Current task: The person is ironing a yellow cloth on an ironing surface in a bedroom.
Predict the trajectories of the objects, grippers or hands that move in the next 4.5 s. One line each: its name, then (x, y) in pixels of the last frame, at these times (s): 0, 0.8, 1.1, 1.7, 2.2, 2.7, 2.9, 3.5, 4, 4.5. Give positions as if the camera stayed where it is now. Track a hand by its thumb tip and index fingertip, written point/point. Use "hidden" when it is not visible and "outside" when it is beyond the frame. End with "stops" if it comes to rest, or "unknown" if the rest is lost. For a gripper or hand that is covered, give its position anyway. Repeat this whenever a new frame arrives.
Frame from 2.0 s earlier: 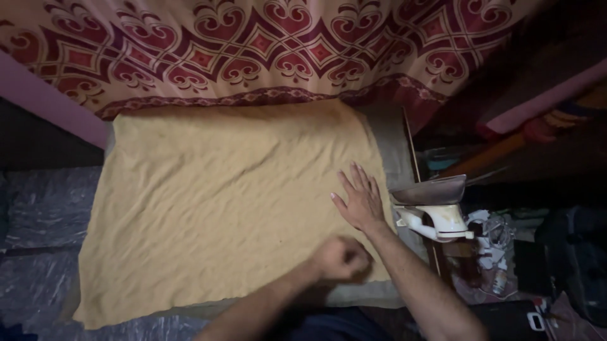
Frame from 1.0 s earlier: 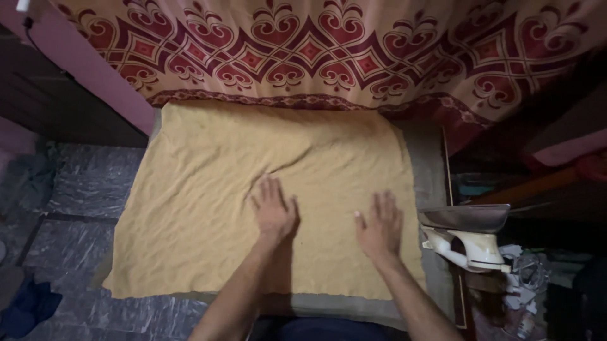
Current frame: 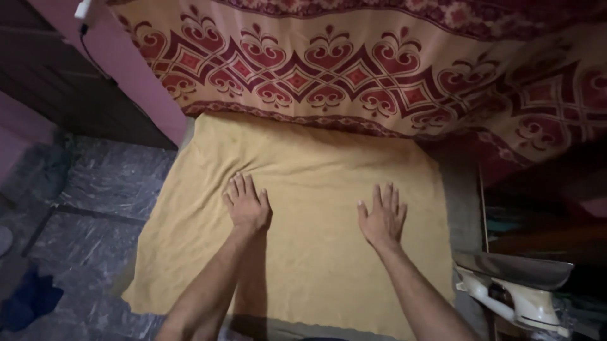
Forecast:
yellow cloth: (299, 225) (308, 229) (312, 233) (324, 232) (327, 227) (317, 226) (314, 226) (312, 233) (305, 237) (306, 239)
left hand: (275, 194)/(260, 175) (261, 207)/(255, 183) (213, 191)/(198, 172) (179, 177)/(179, 177) (189, 175)/(189, 177) (176, 182)/(176, 186) (181, 193)/(179, 199) (177, 225)/(171, 210) (170, 245)/(161, 220) (166, 291)/(160, 247)
right hand: (355, 206)/(371, 186) (284, 220)/(290, 194) (294, 212)/(306, 189) (247, 212)/(256, 188) (232, 212)/(240, 185) (234, 211)/(241, 185) (231, 212)/(239, 188) (203, 243)/(209, 212) (198, 256)/(204, 222) (201, 258)/(207, 225)

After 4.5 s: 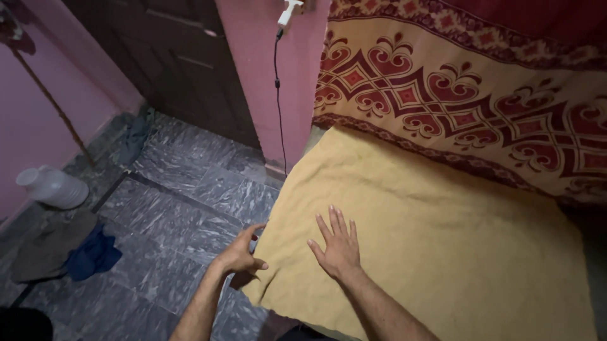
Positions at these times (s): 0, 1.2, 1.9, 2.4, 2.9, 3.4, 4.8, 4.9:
yellow cloth: (408, 248) (417, 244) (426, 244) (437, 244) (432, 237) (438, 235) stops
left hand: (266, 266)/(264, 224) (334, 230)/(329, 205) (328, 265)/(315, 231) (360, 279)/(351, 244) (391, 270)/(378, 236) (387, 263)/(371, 232) (430, 277)/(420, 245) (431, 276)/(421, 245)
right hand: (309, 242)/(319, 213) (359, 242)/(371, 218) (408, 290)/(432, 270) (393, 292)/(412, 268) (411, 281)/(429, 258) (481, 301)/(507, 285) (502, 311)/(523, 290) (509, 311)/(524, 293)

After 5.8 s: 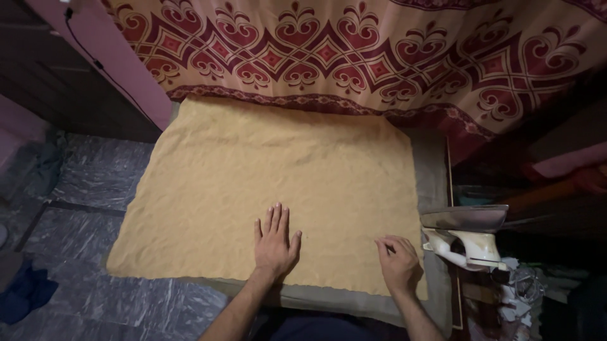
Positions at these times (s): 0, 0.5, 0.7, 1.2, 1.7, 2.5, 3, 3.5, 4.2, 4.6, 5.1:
white clothes iron: (466, 237) (466, 237) (466, 237) (463, 233) (468, 237) (464, 230) (417, 245) (399, 245) (395, 224) (380, 267) (369, 284)
right hand: (379, 240)/(383, 240) (376, 239)/(384, 214) (390, 238)/(399, 217) (463, 237)/(502, 243) (472, 243)/(516, 254) (463, 234)/(480, 236) (409, 224)/(424, 226) (388, 224)/(408, 230) (386, 202)/(400, 208) (363, 247)/(376, 243) (354, 296)/(358, 278)

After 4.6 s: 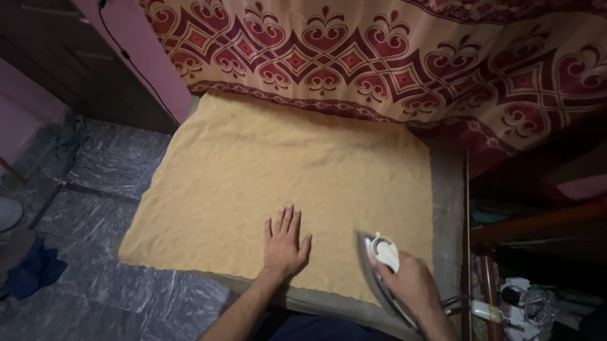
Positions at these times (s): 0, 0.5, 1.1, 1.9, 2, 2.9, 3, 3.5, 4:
white clothes iron: (391, 282) (378, 299) (357, 282) (298, 277) (293, 274) (233, 275) (230, 275) (219, 273) (198, 276)
left hand: (309, 237)/(296, 209) (304, 235)/(296, 211) (264, 240)/(257, 218) (238, 245)/(232, 222) (230, 245)/(226, 222) (171, 242)/(165, 220) (168, 242)/(162, 220) (158, 240)/(151, 219) (149, 242)/(147, 220)
right hand: (375, 260)/(389, 258) (362, 309)/(367, 291) (334, 290)/(339, 271) (276, 289)/(286, 271) (269, 286)/(280, 269) (207, 287)/(221, 271) (203, 287)/(219, 271) (192, 287)/(209, 272) (168, 291)/(191, 276)

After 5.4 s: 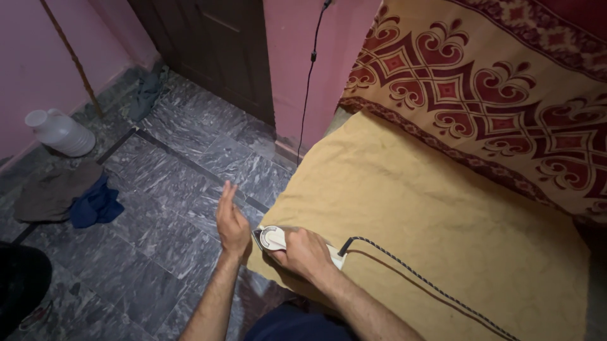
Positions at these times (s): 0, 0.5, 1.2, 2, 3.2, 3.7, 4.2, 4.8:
white clothes iron: (296, 249) (325, 281) (349, 230) (354, 233) (360, 228) (347, 201) (345, 179) (349, 194)
left hand: (235, 206)/(237, 186) (261, 204)/(267, 184) (299, 216)/(302, 198) (308, 220)/(306, 197) (314, 218)/(304, 193) (316, 212)/(299, 188) stops
right hand: (272, 252)/(281, 239) (306, 295)/(319, 281) (330, 221)/(345, 215) (334, 216)/(351, 217) (341, 217)/(359, 215) (327, 190)/(345, 189) (327, 161)/(345, 165) (331, 175)/(347, 180)

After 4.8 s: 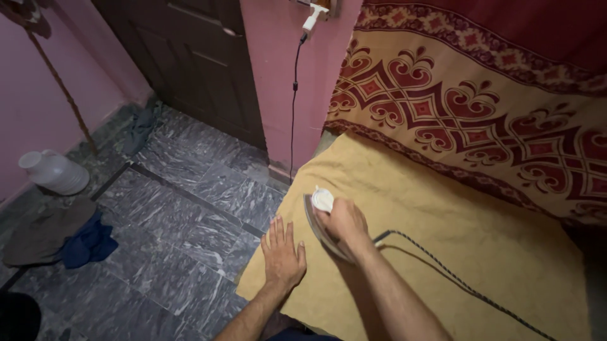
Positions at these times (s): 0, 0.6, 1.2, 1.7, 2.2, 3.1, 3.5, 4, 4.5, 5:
white clothes iron: (335, 225) (360, 235) (374, 261) (376, 283) (388, 281) (450, 283) (468, 304) (507, 329) outside outside
left hand: (302, 244)/(288, 222) (299, 245)/(286, 222) (300, 245)/(286, 222) (300, 244)/(286, 221) (299, 244)/(287, 221) (307, 254)/(310, 232) (370, 284)/(364, 258) (407, 297)/(399, 268) (442, 326)/(437, 294) (440, 325)/(434, 295)
right hand: (315, 208)/(331, 211) (342, 216)/(360, 221) (359, 240)/(377, 245) (355, 276)/(366, 267) (369, 268)/(388, 267) (431, 265)/(447, 265) (448, 291)/(458, 286) (485, 315)/(496, 309) outside outside

